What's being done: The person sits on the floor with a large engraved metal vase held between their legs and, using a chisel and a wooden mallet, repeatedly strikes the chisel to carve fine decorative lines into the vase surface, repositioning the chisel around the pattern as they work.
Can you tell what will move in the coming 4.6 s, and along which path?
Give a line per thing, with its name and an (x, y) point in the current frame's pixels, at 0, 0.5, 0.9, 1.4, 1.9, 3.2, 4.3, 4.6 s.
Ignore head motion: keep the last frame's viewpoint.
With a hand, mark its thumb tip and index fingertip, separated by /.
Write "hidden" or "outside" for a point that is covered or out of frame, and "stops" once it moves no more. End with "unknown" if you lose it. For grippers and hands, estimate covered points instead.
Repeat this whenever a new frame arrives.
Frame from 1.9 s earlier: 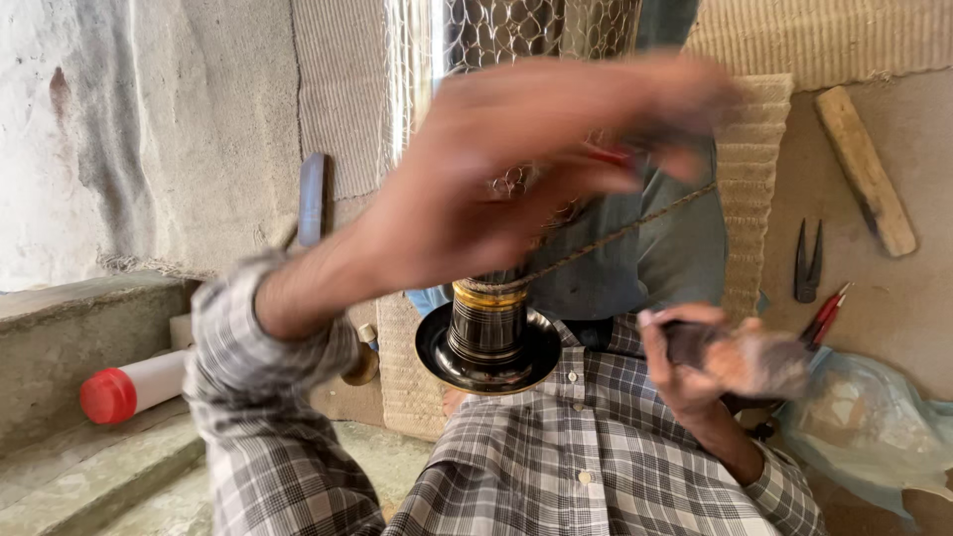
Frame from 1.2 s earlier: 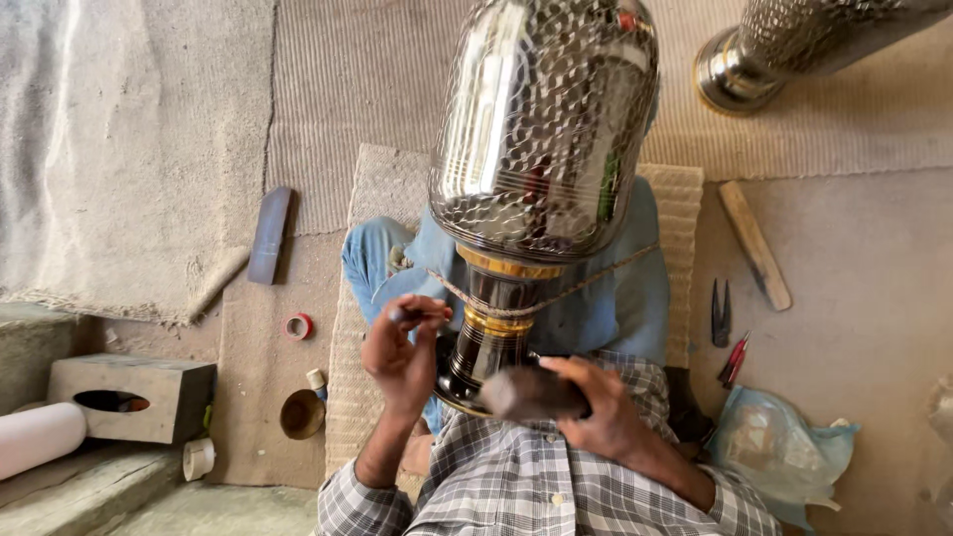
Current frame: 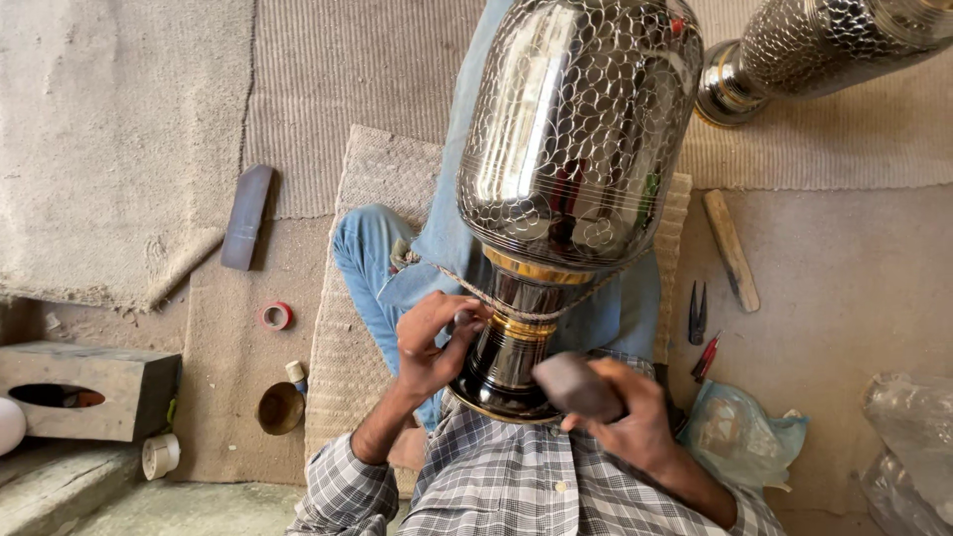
metal chisel with red band: (468, 319) (405, 282) (505, 195) (628, 253) (635, 288) hidden (596, 255) (644, 298)
dark wooden mallet: (579, 387) (725, 402) (708, 368) (842, 372) (874, 420) (601, 177) (787, 268) (912, 421)
left hand: (473, 315)/(475, 300) (431, 289)/(419, 260) (512, 228)/(513, 180) (600, 256)/(663, 233) (601, 292)/(683, 291) (551, 255)/(470, 220) (593, 263)/(622, 233) (575, 275)/(659, 269)
right hand: (564, 414)/(574, 380) (623, 379)/(687, 325) (588, 342)/(650, 283) (735, 366)/(846, 348) (816, 367)/(883, 376) (798, 200)/(755, 154) (840, 345)/(850, 261) (826, 374)/(882, 307)

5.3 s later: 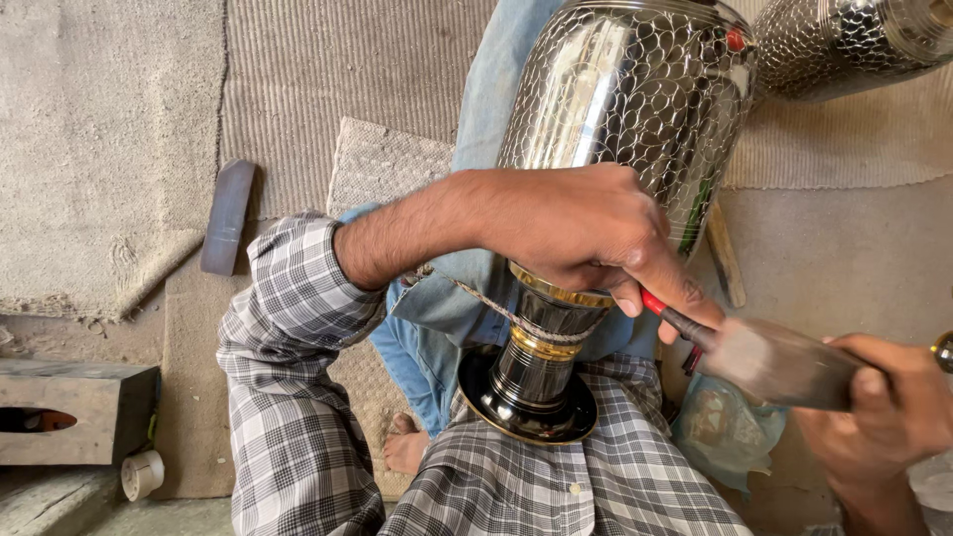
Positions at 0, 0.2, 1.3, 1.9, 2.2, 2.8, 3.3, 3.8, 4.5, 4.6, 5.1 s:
metal chisel with red band: (673, 317) (680, 300) hidden (618, 256) (651, 261) (692, 294) (683, 296) (647, 233) (536, 238) (538, 242) (628, 229)
dark wooden mallet: (789, 366) (802, 342) (680, 219) (793, 237) (894, 256) (878, 335) (801, 329) (874, 172) (709, 155) (714, 108) (789, 141)
left hand: (643, 325)/(733, 324) (645, 300)/(721, 291) (565, 268)/(482, 239) (630, 272)/(649, 234) (615, 270)/(669, 237) (657, 302)/(735, 280) (634, 285)/(732, 285) (629, 258)/(664, 200) (579, 249)/(532, 218) (579, 255)/(535, 231) (635, 260)/(652, 215)
right hand: (830, 366)/(855, 372) (827, 354)/(849, 361) (802, 207)/(709, 189) (855, 269)/(832, 232) (845, 328)/(831, 318) (803, 351)/(918, 319) (817, 349)/(867, 330) (846, 263)/(848, 264) (820, 101)/(777, 96) (784, 141)/(753, 111) (790, 224)/(790, 166)

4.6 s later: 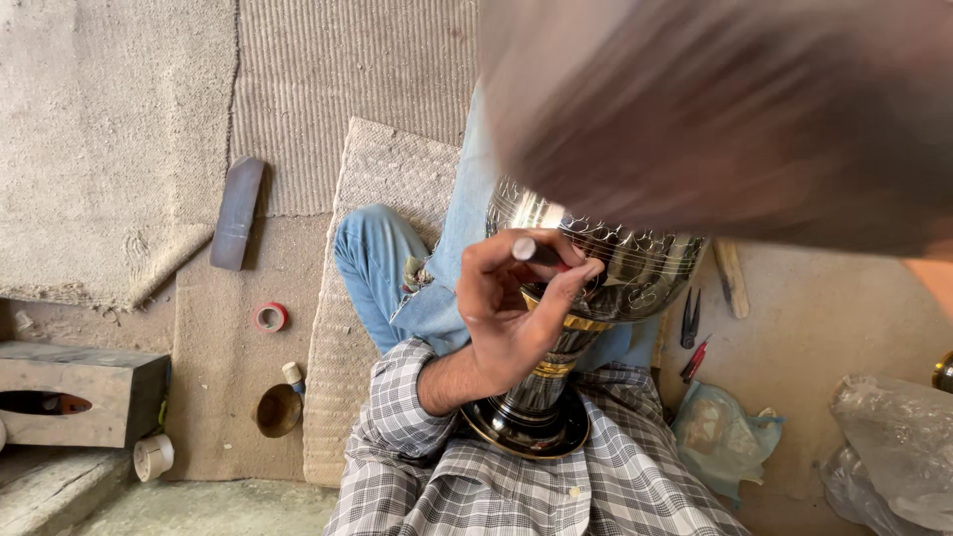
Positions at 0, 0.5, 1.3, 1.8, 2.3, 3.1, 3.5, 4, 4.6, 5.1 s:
metal chisel with red band: (539, 255) (628, 249) (700, 323) (694, 269) (614, 219) (568, 256) (671, 236) (700, 282) (668, 224) (620, 205)
dark wooden mallet: (722, 127) (799, 160) (882, 407) (916, 294) (910, 60) (724, 185) (887, 226) (880, 307) (897, 284) (772, 157)
left hand: (579, 269)/(536, 244) (633, 279)/(651, 237) (653, 327)/(753, 320) (652, 274)/(729, 243) (619, 253)/(621, 183) (595, 258)/(546, 225) (653, 267)/(685, 205) (663, 301)/(738, 261) (651, 258)/(714, 191) (616, 241)/(626, 169)
right hand: (791, 166)/(762, 130) (794, 244)/(798, 185) (846, 368)/(865, 379) (846, 323)/(871, 328) (829, 181)/(849, 167) (763, 190)/(771, 159) (825, 350)/(841, 320) (856, 356)/(865, 372) (850, 341)/(861, 310) (850, 211)/(856, 183)

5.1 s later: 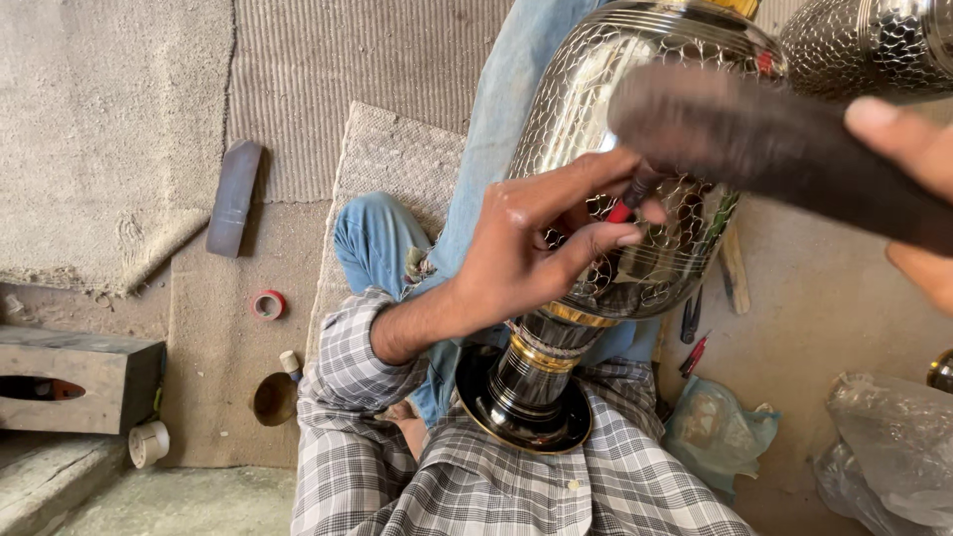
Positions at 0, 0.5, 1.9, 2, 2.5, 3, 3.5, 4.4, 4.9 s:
metal chisel with red band: (630, 198) (611, 225) (689, 312) (684, 322) (669, 344) (658, 355) (654, 348) (674, 339) (632, 228)
dark wooden mallet: (782, 152) (885, 164) (814, 347) (832, 403) (749, 380) (810, 476) (778, 443) (823, 443) (845, 316)
left hand: (624, 235)/(638, 161) (618, 261)/(627, 190) (658, 306)/(741, 302) (647, 316)/(736, 313) (640, 337)/(732, 368) (638, 339)/(701, 374) (628, 327)/(689, 349) (642, 333)/(727, 348) (627, 248)/(663, 215)
right hand: (859, 209)/(867, 181) (818, 268)/(847, 278) (769, 375)/(838, 378) (761, 353)/(813, 354) (725, 335)/(768, 347) (761, 353)/(797, 375) (767, 373)/(786, 377) (770, 371)/(795, 386) (782, 337)/(862, 309)

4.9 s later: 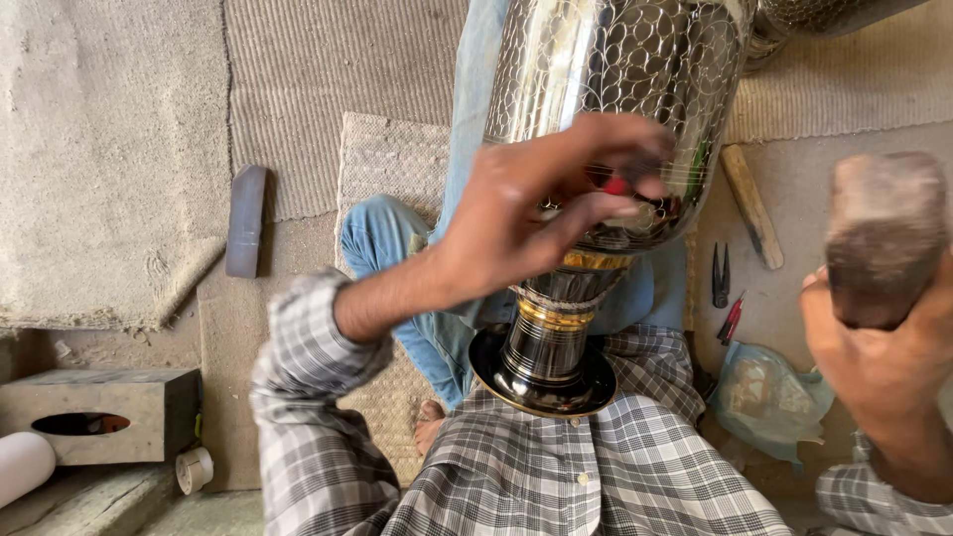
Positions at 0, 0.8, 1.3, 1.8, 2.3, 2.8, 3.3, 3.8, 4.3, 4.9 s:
metal chisel with red band: (627, 174) (574, 186) (546, 192) (606, 205) (679, 242) (683, 281) (691, 286) (675, 231) (543, 180) (607, 180)
dark wooden mallet: (883, 241) (711, 189) (713, 122) (740, 147) (811, 247) (890, 361) (879, 361) (799, 242) (805, 22) (742, 104)
left hand: (627, 198)/(655, 152) (590, 229)/(599, 217) (569, 207)/(528, 169) (609, 220)/(612, 183) (652, 237)/(719, 209) (644, 293)/(727, 274) (655, 286)/(732, 288) (639, 220)/(704, 193) (581, 200)/(531, 142) (610, 207)/(606, 141)
right hand: (818, 279)/(900, 227) (862, 199)/(795, 144) (880, 170)/(821, 105) (888, 198)/(813, 134) (852, 300)/(846, 285) (796, 314)/(837, 301) (797, 306)/(838, 308) (811, 269)/(869, 222) (826, 122)/(789, 32) (813, 140)/(789, 73)

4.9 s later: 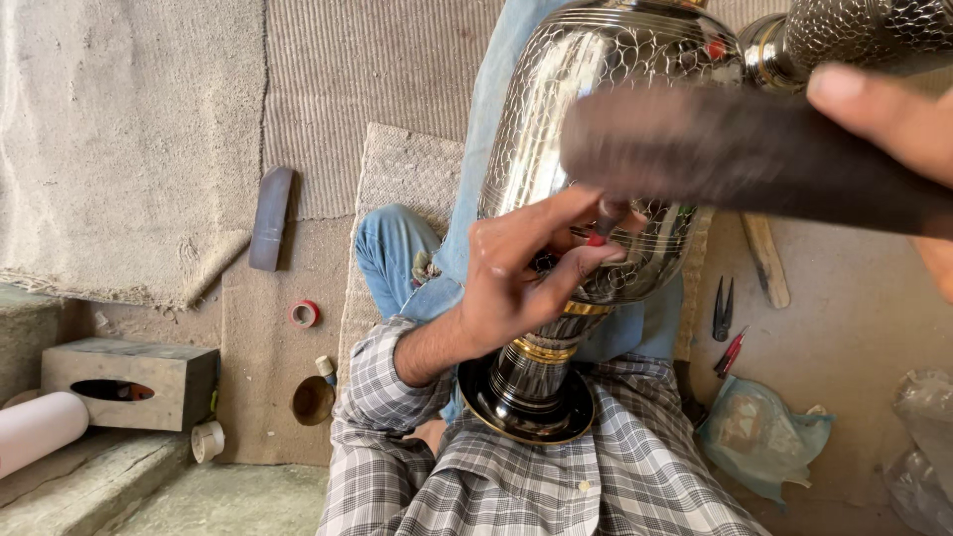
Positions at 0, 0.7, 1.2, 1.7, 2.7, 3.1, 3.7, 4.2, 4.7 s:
metal chisel with red band: (603, 223) (669, 280) (687, 273) (675, 316) (575, 202) (585, 209) (669, 235) (701, 291) (695, 303)
dark wooden mallet: (752, 152) (892, 298) (844, 308) (852, 390) (837, 100) (712, 143) (815, 222) (888, 312) (913, 364)
left hand: (605, 247)/(603, 188) (601, 259)/(697, 259) (644, 281)/(738, 260) (637, 312)/(729, 313) (599, 233)/(570, 176) (603, 234)/(576, 182) (646, 264)/(682, 199) (645, 286)/(738, 271) (634, 287)/(739, 292)
right hand: (821, 193)/(798, 129) (836, 335)/(868, 316) (787, 334)/(848, 305) (809, 346)/(842, 350) (873, 211)/(853, 167) (860, 149)/(762, 97) (827, 258)/(823, 215) (828, 330)/(870, 322) (827, 328)/(863, 326)

